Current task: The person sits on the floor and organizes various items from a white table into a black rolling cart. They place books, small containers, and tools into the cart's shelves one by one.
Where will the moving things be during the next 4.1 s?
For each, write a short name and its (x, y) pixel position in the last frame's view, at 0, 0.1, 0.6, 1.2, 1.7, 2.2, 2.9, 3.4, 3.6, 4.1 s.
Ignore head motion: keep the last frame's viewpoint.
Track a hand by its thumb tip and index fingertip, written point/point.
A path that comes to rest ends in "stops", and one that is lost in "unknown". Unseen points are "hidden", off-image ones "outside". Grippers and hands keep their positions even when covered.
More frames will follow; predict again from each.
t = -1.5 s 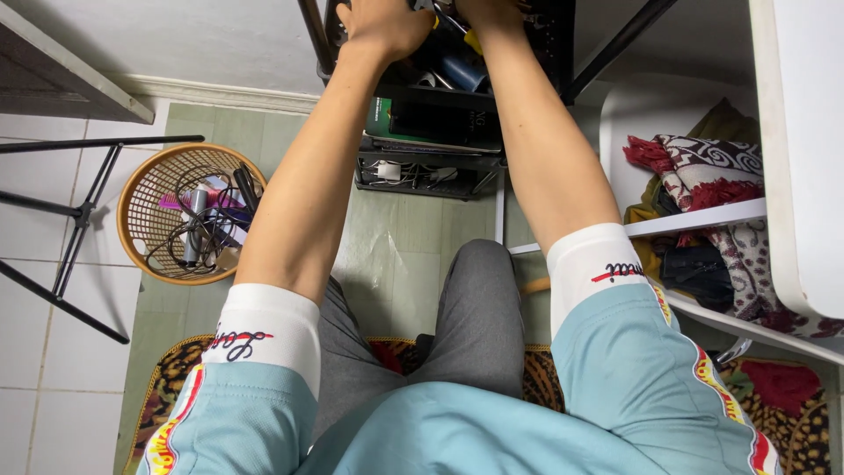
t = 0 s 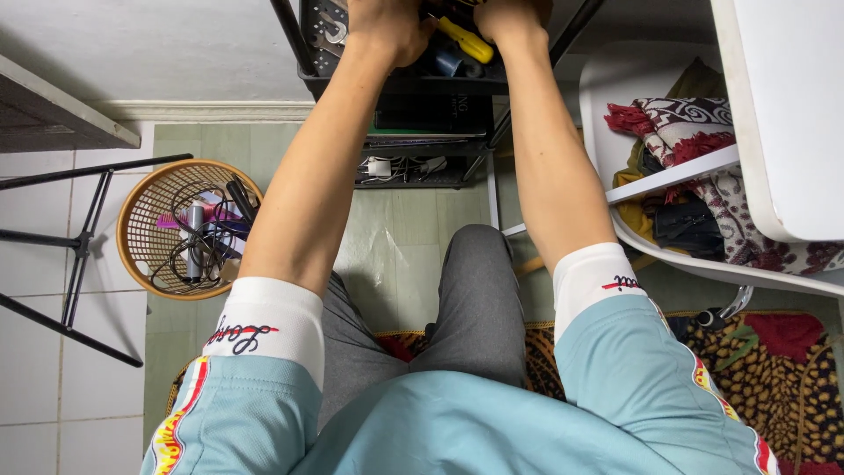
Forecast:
yellow-handled screwdriver: (463, 38) (460, 36) (438, 32) outside stops
dark blue cylindrical tool: (448, 61) (448, 61) (424, 55) hidden hidden hidden hidden hidden hidden hidden
right hand: outside/(496, 8) outside (430, 73)/(446, 55) (437, 51)/(475, 1) outside unknown

